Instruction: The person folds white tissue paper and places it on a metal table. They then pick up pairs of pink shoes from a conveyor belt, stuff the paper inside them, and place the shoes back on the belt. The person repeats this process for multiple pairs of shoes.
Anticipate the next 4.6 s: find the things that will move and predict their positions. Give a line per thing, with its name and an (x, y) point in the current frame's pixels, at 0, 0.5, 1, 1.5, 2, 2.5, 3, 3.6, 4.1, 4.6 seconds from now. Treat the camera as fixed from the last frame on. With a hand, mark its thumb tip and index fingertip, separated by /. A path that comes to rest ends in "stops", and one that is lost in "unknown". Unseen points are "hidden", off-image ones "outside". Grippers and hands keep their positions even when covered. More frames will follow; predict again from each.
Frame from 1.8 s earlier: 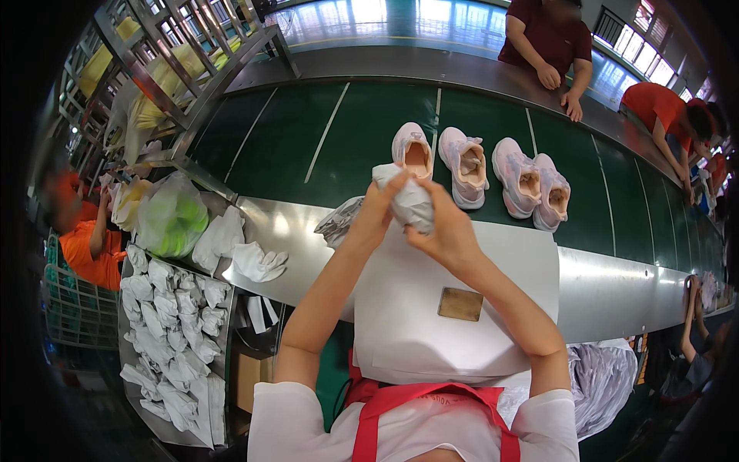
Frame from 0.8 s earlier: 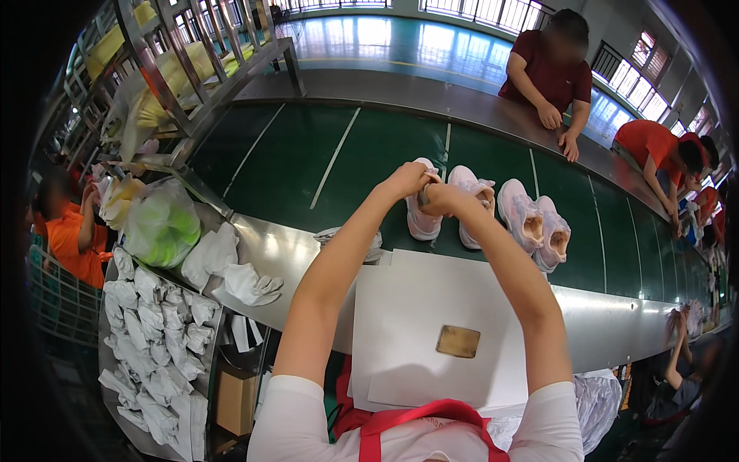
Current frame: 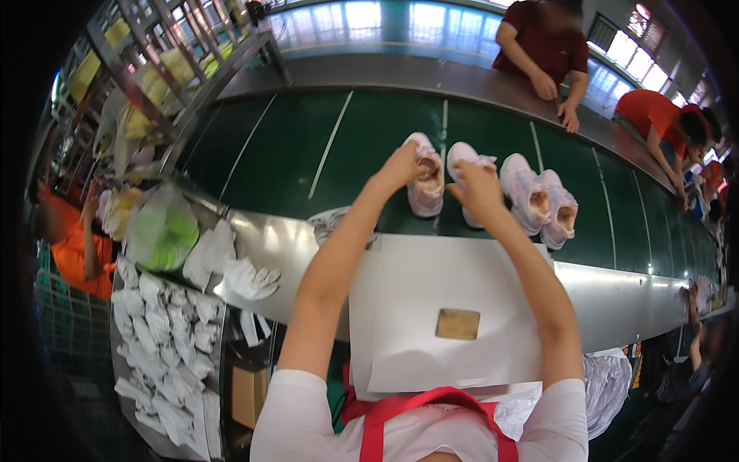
pink sneaker: (424, 176) (446, 171) stops
pink sneaker: (471, 182) (483, 170) stops
crumpled white tissue paper: (330, 223) (344, 205) (329, 279) (367, 273) (340, 265) (436, 307) stops
white glove: (251, 280) (251, 280) (251, 280) (251, 280) (251, 280) (251, 280) (264, 248) (530, 328) (527, 319) (538, 322)
left hand: (420, 165)/(417, 147) (346, 217)/(327, 202) (331, 288)/(321, 278) (361, 277)/(362, 274) (344, 270)/(331, 259) (339, 278)/(319, 248) (252, 236)/(245, 227) (446, 258)/(468, 239) (474, 278)/(489, 254) (495, 292)/(500, 251)
right hand: (452, 187)/(458, 162) (479, 214)/(483, 188) (455, 340)/(456, 310) (535, 314)/(561, 291) (544, 307)/(570, 284) (468, 332)/(473, 302) outside (527, 332)/(522, 320) (535, 327)/(545, 299) (546, 326)/(574, 288)

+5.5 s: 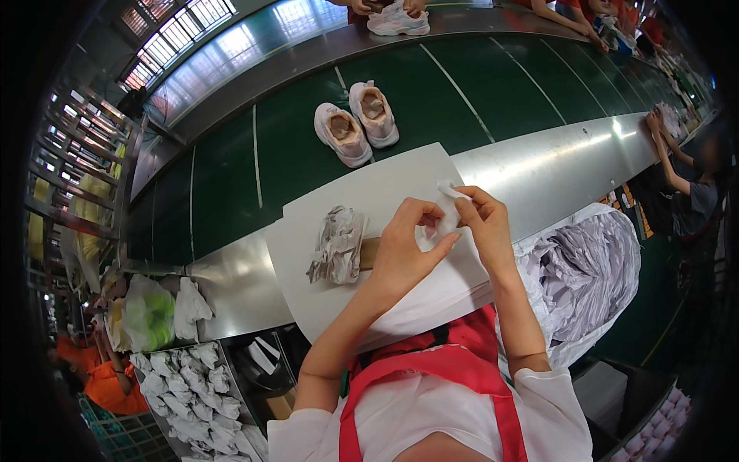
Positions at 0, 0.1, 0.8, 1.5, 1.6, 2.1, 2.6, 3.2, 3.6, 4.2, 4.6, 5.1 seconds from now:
crumpled white tissue paper: (338, 245) (338, 245) (338, 245) (338, 245) (338, 245) (338, 245) (338, 245) (351, 242) (327, 212) (422, 198) (426, 210) (430, 189)
white glove: (443, 213) (442, 207) (448, 215) (386, 252) (258, 283) (238, 308) (269, 383) (257, 370) (257, 370) (257, 370) (257, 370) hidden
left hand: (443, 227)/(436, 215) (440, 221)/(431, 211) (407, 204)/(407, 204) (360, 237)/(370, 226) (229, 268)/(245, 257) (248, 306)/(242, 303) (264, 389)/(273, 385) (342, 242)/(336, 241) (300, 180)/(309, 183) (356, 176)/(356, 162) (429, 218)/(429, 187) (352, 195)/(363, 169)
right hand: (455, 201)/(448, 192) (453, 206)/(444, 194) (443, 212)/(441, 200) (460, 204)/(448, 190) (434, 217)/(422, 204) (412, 216)/(400, 210) (410, 217)/(402, 209) (376, 250)/(373, 231) (415, 297)/(409, 297) (447, 185)/(444, 182) (479, 213)/(460, 166) (464, 203)/(470, 185)

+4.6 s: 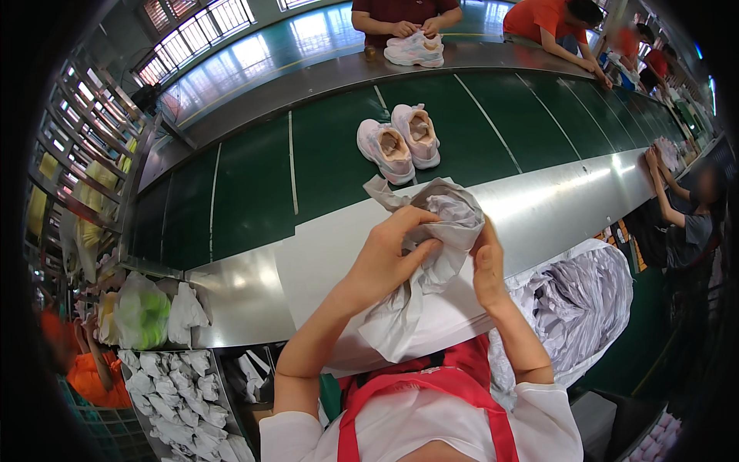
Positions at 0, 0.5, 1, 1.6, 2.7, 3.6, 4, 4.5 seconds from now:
crumpled white tissue paper: (433, 243) (442, 223) (488, 299) (490, 292) (486, 328) (505, 357) (434, 286) (354, 235)
white tissue paper sheet: hidden hidden hidden (522, 316) (540, 305) (607, 233) (484, 281) (388, 227)
left hand: (435, 250)/(436, 221) (367, 224)/(381, 201) (483, 293)/(460, 269) (485, 256)/(461, 255) (459, 333)/(469, 315) (469, 378)/(498, 370) (469, 241)/(474, 214) (383, 215)/(357, 220)
right hand: (483, 248)/(466, 202) (468, 237)/(475, 221) (529, 285)/(539, 267) (505, 326)/(518, 312) (508, 293)/(513, 303) (609, 258)/(603, 252) (501, 264)/(487, 239) (507, 265)/(540, 186)

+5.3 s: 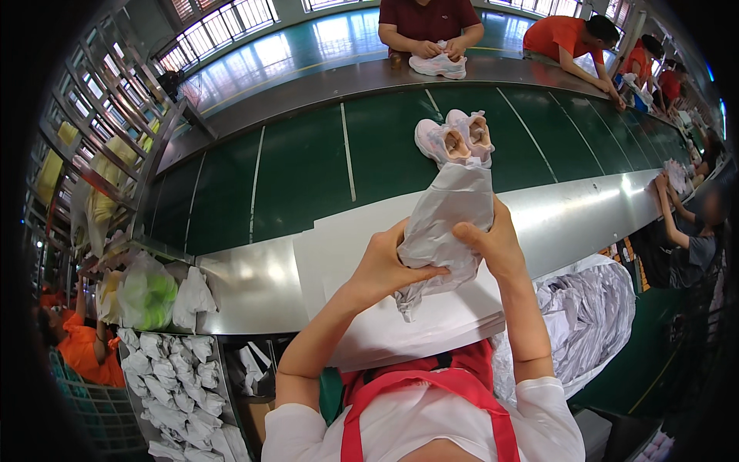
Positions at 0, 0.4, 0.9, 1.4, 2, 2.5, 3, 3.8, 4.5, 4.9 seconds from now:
crumpled white tissue paper: (445, 229) (417, 269) (418, 246) (397, 223) (398, 235) (441, 220) (418, 233) (236, 261) (196, 280) (196, 280)
white tissue paper wad: (199, 291) (199, 291) (199, 291) (199, 291) (199, 291) (199, 291) (207, 272) (238, 284) stops
white tissue paper wad: (184, 308) (184, 308) (184, 308) (184, 308) (184, 308) (184, 308) (184, 308) (184, 308) (176, 293) (167, 299)
white tissue paper sheet: (445, 229) (422, 269) (417, 246) hidden hidden hidden hidden hidden hidden hidden
left hand: (444, 276)/(433, 224) (370, 205)/(428, 212) (398, 226)/(417, 218) (385, 206)/(387, 205) (369, 197)/(393, 213) (217, 264)/(187, 265) (209, 282)/(215, 280) (250, 286)/(223, 278) (183, 299)/(168, 302) (164, 301)/(164, 301)
right hand: (448, 226)/(453, 196) (419, 308)/(399, 310) (416, 262)/(425, 223) (392, 265)/(413, 196) (402, 277)/(406, 226) (439, 251)/(453, 215) (419, 266)/(428, 227) (327, 302)/(303, 257) (362, 301)/(337, 274) (365, 301)/(339, 279)

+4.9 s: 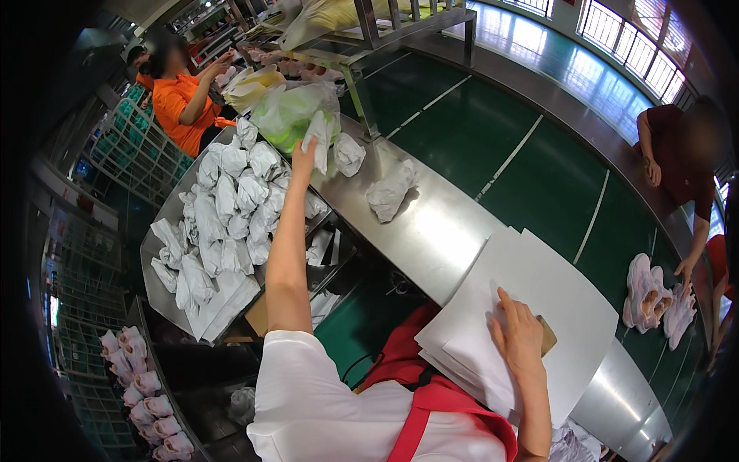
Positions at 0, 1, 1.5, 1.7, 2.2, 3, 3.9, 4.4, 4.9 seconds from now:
white tissue paper wad: (390, 191) (499, 254) (538, 290) (531, 280) (533, 340) (547, 335) (574, 307) (574, 276) (571, 284)
white tissue paper wad: (319, 139) (334, 155) stops
left hand: (313, 137)/(310, 137) (491, 260)/(502, 231) (526, 287)/(539, 289) (527, 257)/(540, 270) (559, 336)/(567, 310) (565, 348)/(586, 322) (581, 380)/(602, 351) (606, 300)/(611, 289) (605, 304)/(611, 295)
right hand: (496, 323)/(503, 291) (506, 305)/(537, 275) (574, 318)/(588, 311) (551, 358)/(563, 355) (569, 338)/(577, 330) (563, 354)/(604, 337) (576, 362)/(592, 357) outside (518, 451)/(515, 460)

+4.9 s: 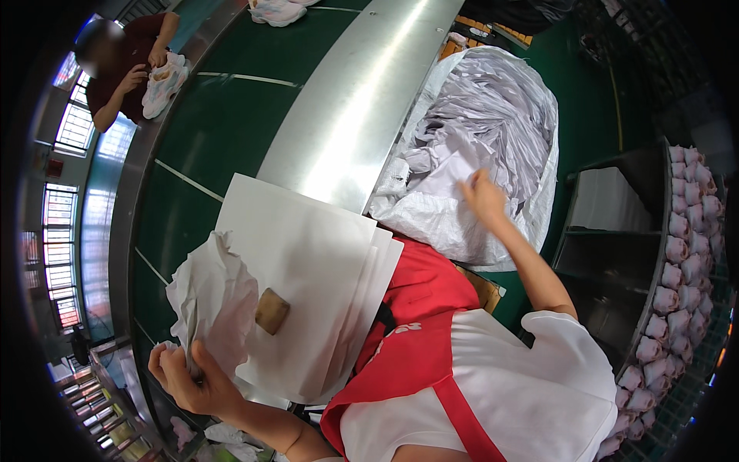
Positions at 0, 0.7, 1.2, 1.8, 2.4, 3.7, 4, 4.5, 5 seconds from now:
white tissue paper wad: (212, 303) (220, 297) (221, 307) (245, 331) (226, 378) (232, 295) (206, 313) (235, 333) (210, 328)
white tissue paper sheet: (448, 173) (444, 191) (467, 169) (480, 161) (300, 255) (232, 245) (220, 274) hidden hidden
left hand: (186, 340)/(175, 344) (192, 330)/(186, 342) (202, 348)/(190, 363) (245, 377)/(217, 376) (334, 382)/(300, 376) (281, 332)/(217, 287) (207, 338)/(215, 285) (223, 330)/(217, 294) (204, 329)/(191, 318)
right hand: (457, 189)/(473, 181) (451, 232)/(453, 234) (493, 163)/(488, 167) (502, 143)/(484, 113) (324, 221)/(302, 207) (225, 293)/(200, 263) (273, 326)/(252, 334) (253, 355)/(224, 348) (251, 334)/(185, 299)

